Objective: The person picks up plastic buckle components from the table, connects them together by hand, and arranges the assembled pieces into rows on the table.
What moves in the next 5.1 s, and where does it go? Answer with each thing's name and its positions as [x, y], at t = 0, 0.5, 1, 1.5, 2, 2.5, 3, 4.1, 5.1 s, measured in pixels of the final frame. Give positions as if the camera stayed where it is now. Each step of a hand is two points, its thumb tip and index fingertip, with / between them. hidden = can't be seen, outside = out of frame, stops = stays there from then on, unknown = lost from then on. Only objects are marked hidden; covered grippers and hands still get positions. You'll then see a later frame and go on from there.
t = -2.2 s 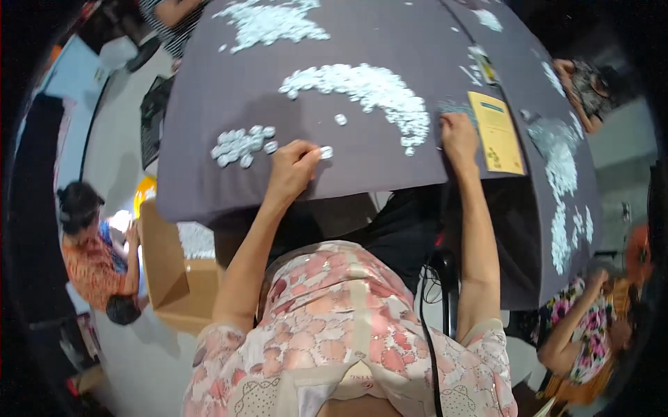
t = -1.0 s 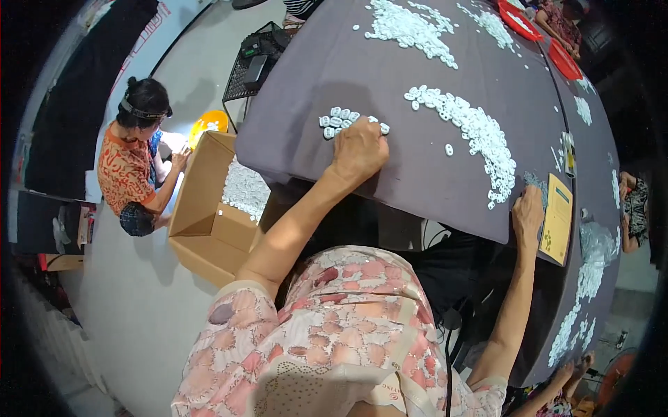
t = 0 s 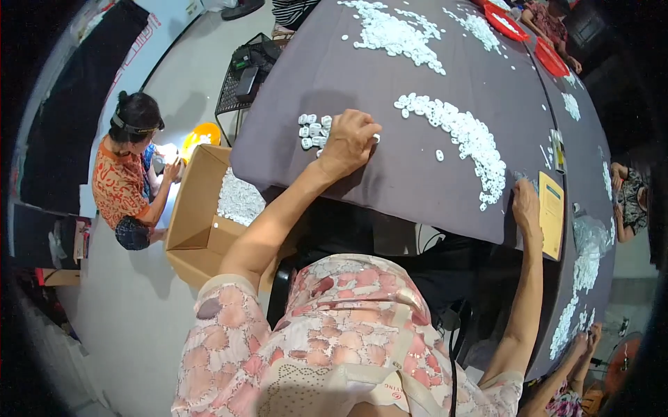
left hand: [370, 139]/[375, 131] [385, 149]/[390, 145] [494, 207]/[498, 202] [495, 205]/[489, 202] [492, 197]/[489, 203] [487, 196]/[484, 204] [485, 193]/[482, 201] [417, 112]/[421, 103] [429, 169]/[438, 162]
right hand: [519, 190]/[519, 188] [517, 191]/[518, 185] [500, 210]/[503, 202] [497, 207]/[502, 198] [495, 203]/[498, 195] [496, 207]/[504, 197] [518, 201]/[519, 188] [462, 189]/[460, 192] [461, 189]/[458, 190]

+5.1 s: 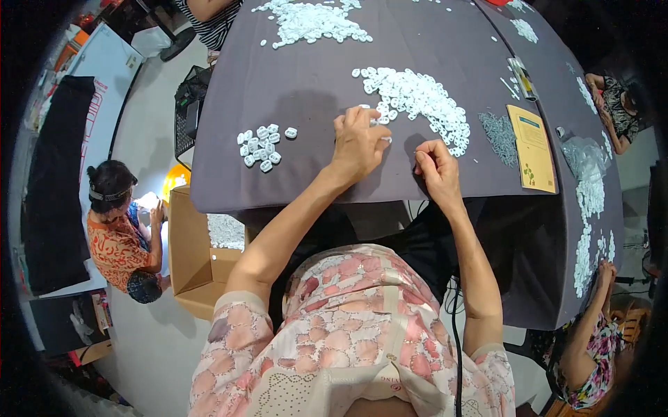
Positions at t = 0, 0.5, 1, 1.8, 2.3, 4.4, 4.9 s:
left hand: [382, 142]/[389, 132] [372, 132]/[375, 126] [359, 133]/[359, 129] [352, 123]/[354, 118] [368, 127]/[367, 118] [383, 113]/[388, 113] [398, 108]/[401, 105]

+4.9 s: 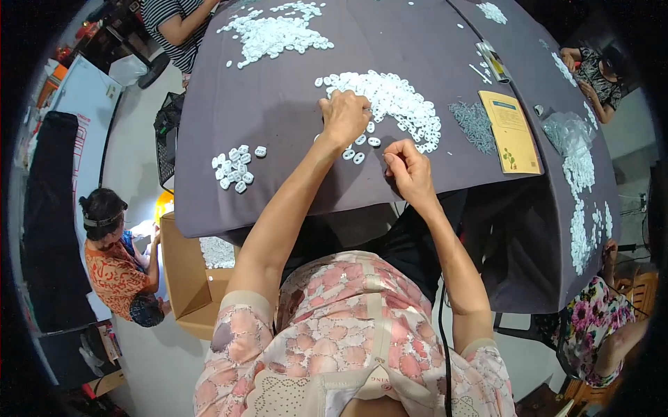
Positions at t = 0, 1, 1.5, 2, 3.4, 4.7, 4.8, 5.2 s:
white oval buckle half: [359, 157] [359, 157] [359, 157] [359, 157] [359, 157] [356, 172] [357, 169] [354, 157]
left hand: [364, 112]/[367, 108] [351, 154]/[349, 149] [336, 159]/[342, 164] [335, 166]/[336, 167] [335, 163]/[337, 165] [336, 167]/[339, 170] stops
right hand: [391, 155]/[390, 156] [359, 147]/[357, 148] [351, 156]/[348, 157] [351, 159]/[348, 163] [362, 148]/[350, 141] [357, 173]/[356, 166] [357, 170]/[357, 164] [355, 157]/[353, 153]

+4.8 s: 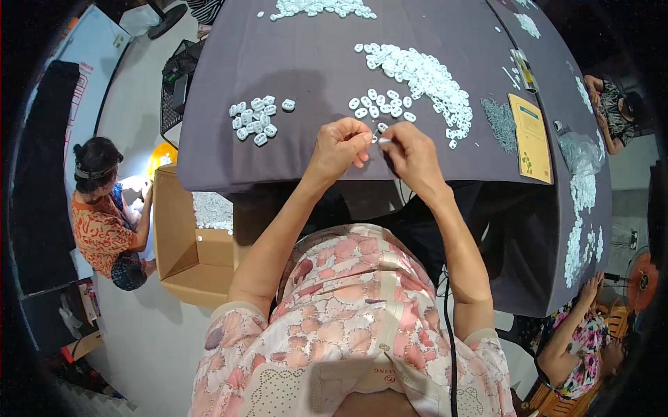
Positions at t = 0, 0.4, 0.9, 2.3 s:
right hand: [388, 142]/[389, 135] [390, 128]/[387, 123] [387, 131]/[384, 125] [380, 138]/[378, 131]

